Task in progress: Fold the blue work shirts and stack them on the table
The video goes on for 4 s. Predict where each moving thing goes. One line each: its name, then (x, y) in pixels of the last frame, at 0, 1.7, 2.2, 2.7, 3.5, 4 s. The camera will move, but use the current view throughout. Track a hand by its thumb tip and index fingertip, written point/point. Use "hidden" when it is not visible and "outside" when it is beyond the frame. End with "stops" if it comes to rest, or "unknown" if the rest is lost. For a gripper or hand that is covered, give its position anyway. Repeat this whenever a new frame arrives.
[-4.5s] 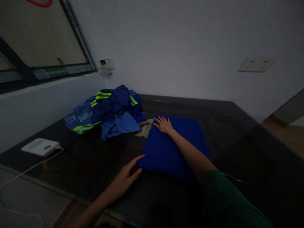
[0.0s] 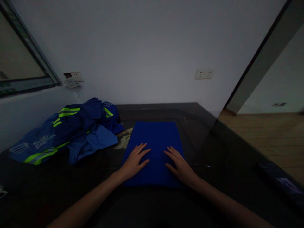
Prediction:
folded blue work shirt: (155, 151) (218, 132) (216, 132) stops
left hand: (147, 160)/(150, 150) (203, 139)/(199, 133) (221, 164)/(221, 152) (216, 164)/(214, 155) (95, 133)/(96, 125) (87, 138)/(72, 131)

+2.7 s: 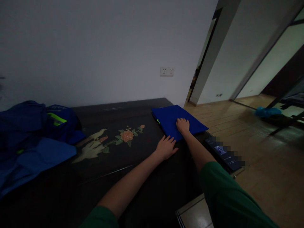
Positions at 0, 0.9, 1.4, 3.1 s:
dark blue work shirt with reflective stripe: outside outside outside (95, 178)
left hand: (178, 149)/(177, 141) (30, 150)/(31, 139) (16, 161)/outside (96, 100)/(98, 106)
right hand: (178, 121)/(178, 121) (163, 130)/(162, 124) (132, 167)/(125, 162) (142, 148)/(138, 142)

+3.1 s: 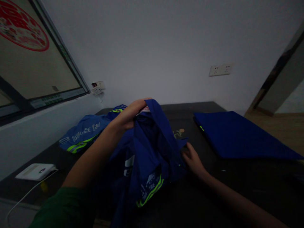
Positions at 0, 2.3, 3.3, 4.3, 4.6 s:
dark blue work shirt with reflective stripe: (143, 161) (137, 174) (159, 172) (157, 175) (164, 174)
right hand: (181, 151)/(178, 144) (182, 158)/(179, 152) (199, 120)/(198, 122) (210, 127)/(210, 132) (195, 131)/(194, 132)

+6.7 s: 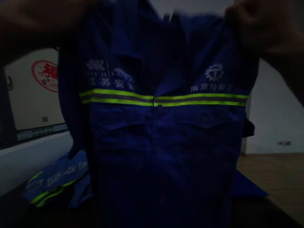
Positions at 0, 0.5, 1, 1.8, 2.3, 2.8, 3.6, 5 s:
dark blue work shirt with reflective stripe: hidden hidden (148, 133) (145, 142) (146, 140) (146, 141) (146, 140) (146, 143)

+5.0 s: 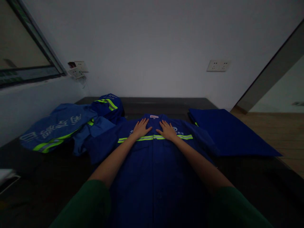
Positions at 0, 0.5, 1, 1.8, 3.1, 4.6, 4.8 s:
dark blue work shirt with reflective stripe: (156, 165) (156, 165) (156, 165) (155, 168) (155, 163) (162, 182) (166, 175)
left hand: (151, 128)/(149, 119) (144, 131)/(143, 125) (93, 141)/(89, 139) (89, 126)/(87, 123) (137, 129)/(140, 125) outside outside
right hand: (156, 130)/(160, 122) (165, 130)/(166, 124) (218, 135)/(219, 134) (213, 130)/(208, 121) (170, 132)/(171, 125) (139, 119)/(138, 116) (152, 128)/(153, 124)

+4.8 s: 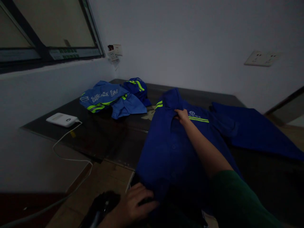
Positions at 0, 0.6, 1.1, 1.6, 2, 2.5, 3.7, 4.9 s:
dark blue work shirt with reflective stripe: (181, 149) (181, 148) (179, 146) (180, 137) (179, 137) (178, 139) (179, 143) (180, 145)
left hand: (149, 206)/(158, 204) (160, 201)/(165, 198) (159, 160)/(168, 162) (164, 100)/(169, 99) (164, 103)/(168, 102) (177, 105)/(177, 105) (168, 110)/(172, 108) (174, 121)/(175, 122)
right hand: (174, 110)/(175, 107) (176, 115)/(178, 110) (182, 112)/(183, 106) (182, 115)/(179, 108) (188, 119)/(186, 111) (184, 124)/(185, 115) (177, 125)/(173, 118) (177, 125)/(174, 126)

